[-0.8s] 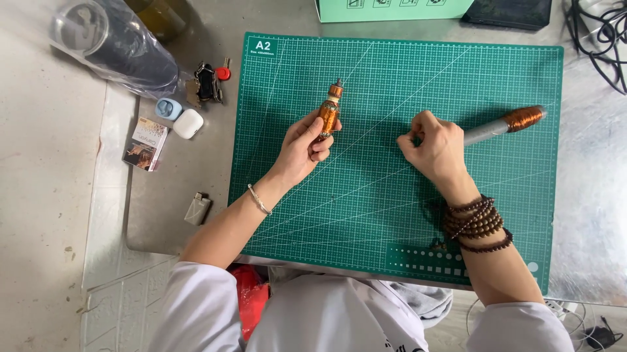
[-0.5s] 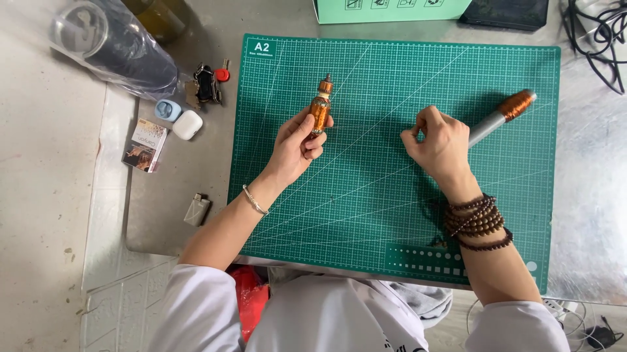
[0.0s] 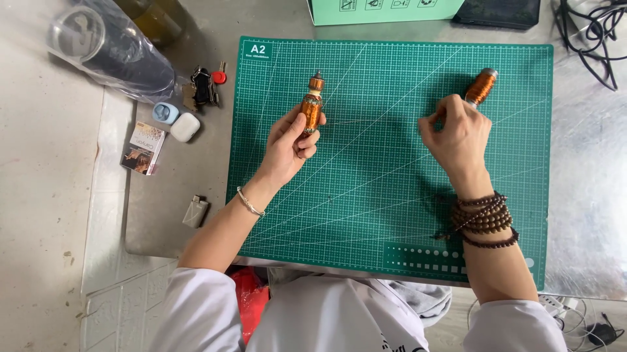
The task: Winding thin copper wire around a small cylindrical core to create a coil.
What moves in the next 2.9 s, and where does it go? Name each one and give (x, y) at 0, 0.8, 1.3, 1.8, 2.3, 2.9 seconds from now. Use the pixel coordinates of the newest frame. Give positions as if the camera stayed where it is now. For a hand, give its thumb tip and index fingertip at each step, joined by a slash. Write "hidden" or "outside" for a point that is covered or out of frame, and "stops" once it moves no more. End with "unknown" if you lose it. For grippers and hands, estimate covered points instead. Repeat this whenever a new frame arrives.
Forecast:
copper-wound motor rotor: (312, 108) (296, 98) (291, 95) (316, 112) (350, 140) (350, 136)
gray tube spool of copper wire: (471, 101) (457, 101) (452, 98) (448, 93) stops
thin copper wire strand: (377, 114) (384, 105) (387, 105) (342, 124) hidden hidden
left hand: (304, 115)/(317, 99) (286, 107)/(303, 98) (282, 104)/(299, 96) (314, 124)/(323, 102) (349, 155)/(353, 128) (343, 145)/(355, 129)
right hand: (436, 118)/(440, 116) (484, 103)/(489, 104) (511, 100)/(517, 101) (483, 100)/(489, 82) (353, 164)/(356, 151) (353, 160)/(354, 162)

